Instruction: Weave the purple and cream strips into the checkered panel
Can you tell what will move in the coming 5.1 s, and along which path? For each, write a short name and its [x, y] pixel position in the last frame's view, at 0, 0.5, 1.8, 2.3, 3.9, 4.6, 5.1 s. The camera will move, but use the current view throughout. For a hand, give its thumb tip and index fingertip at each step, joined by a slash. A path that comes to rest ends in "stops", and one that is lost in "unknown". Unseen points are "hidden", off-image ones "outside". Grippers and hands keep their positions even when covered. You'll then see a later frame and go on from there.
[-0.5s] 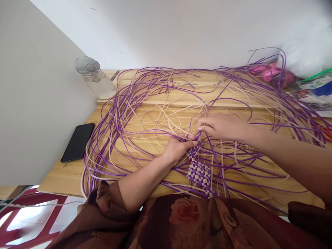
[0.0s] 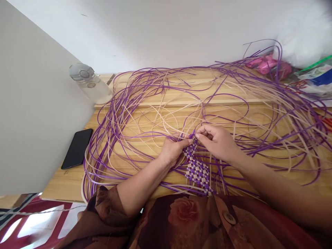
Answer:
purple and cream checkered woven panel: [197, 168] [196, 169] [198, 175] [198, 171] stops
long purple weaving strip: [195, 133] [195, 135] [192, 139] [211, 143] [191, 134] [187, 132] [185, 131]
right hand: [198, 136]/[198, 138] [194, 139]/[196, 143] [194, 160]/[188, 158] [192, 139]/[196, 142] [195, 136]/[189, 136] unknown

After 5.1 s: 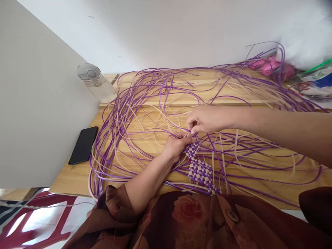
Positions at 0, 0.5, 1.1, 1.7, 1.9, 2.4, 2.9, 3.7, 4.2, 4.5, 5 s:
long purple weaving strip: [188, 131] [174, 137] [191, 133] [195, 142] [193, 143] [194, 147] [194, 147] [196, 141] [209, 115] [200, 118] [200, 127]
left hand: [199, 139]/[193, 140] [198, 137]/[193, 133] [192, 135]/[190, 136] [192, 134]/[189, 136] [192, 133]/[190, 136] [199, 138]/[195, 141] [195, 135]/[193, 141] [200, 135]/[197, 136] [197, 134]/[193, 138] [193, 129]/[193, 135] [200, 139]/[198, 135]
right hand: [194, 131]/[194, 135] [187, 134]/[186, 140] [188, 135]/[193, 137] [195, 150]/[199, 153] [197, 151]/[198, 151] [195, 154]/[198, 158] [194, 156]/[197, 160] [194, 131]/[198, 136] [214, 102]/[217, 112] [200, 129]/[193, 128] [200, 128]/[199, 130]

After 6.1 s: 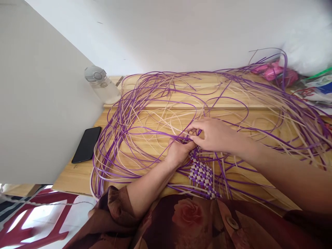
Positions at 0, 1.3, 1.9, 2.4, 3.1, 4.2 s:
right hand: [193, 135]/[187, 134] [263, 75]/[254, 85] [197, 138]/[201, 142] [205, 136]/[204, 139] [198, 140]/[202, 146] [194, 158]/[200, 158]

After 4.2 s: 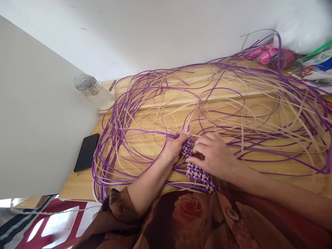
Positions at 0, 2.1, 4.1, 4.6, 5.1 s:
left hand: [192, 132]/[186, 136] [190, 133]/[183, 138] [192, 136]/[186, 138] [195, 136]/[189, 130] [190, 135]/[184, 133]
right hand: [190, 155]/[196, 154] [200, 102]/[203, 105] [182, 111]/[186, 108] [181, 133]/[182, 138] [171, 130]/[178, 132]

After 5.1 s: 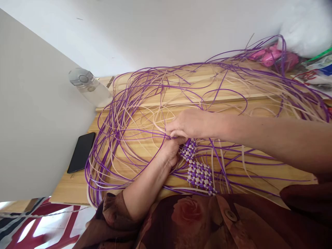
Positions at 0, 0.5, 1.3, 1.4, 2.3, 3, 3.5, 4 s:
long purple weaving strip: [191, 131] [190, 131] [191, 142] [189, 143] [191, 144] [192, 146] [193, 148] [202, 101]
left hand: [192, 137]/[186, 135] [191, 136]/[187, 137] [191, 134]/[183, 137] [190, 134]/[183, 137] [194, 136]/[187, 138] [194, 135]/[187, 141] stops
right hand: [173, 131]/[180, 134] [189, 148]/[187, 145] [197, 154]/[198, 155] [197, 153]/[196, 156] [193, 160]/[192, 160] [190, 157]/[193, 163] [189, 133]/[194, 137] [204, 91]/[206, 96]

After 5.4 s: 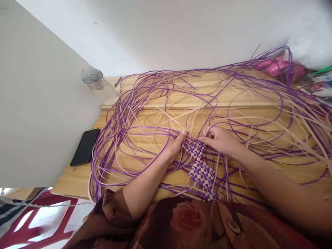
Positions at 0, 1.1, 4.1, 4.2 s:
left hand: [187, 128]/[190, 136] [182, 126]/[185, 129] [219, 56]/[219, 47] unknown
right hand: [198, 138]/[206, 140] [189, 152]/[192, 131] [192, 155]/[188, 143] [192, 155]/[188, 143]

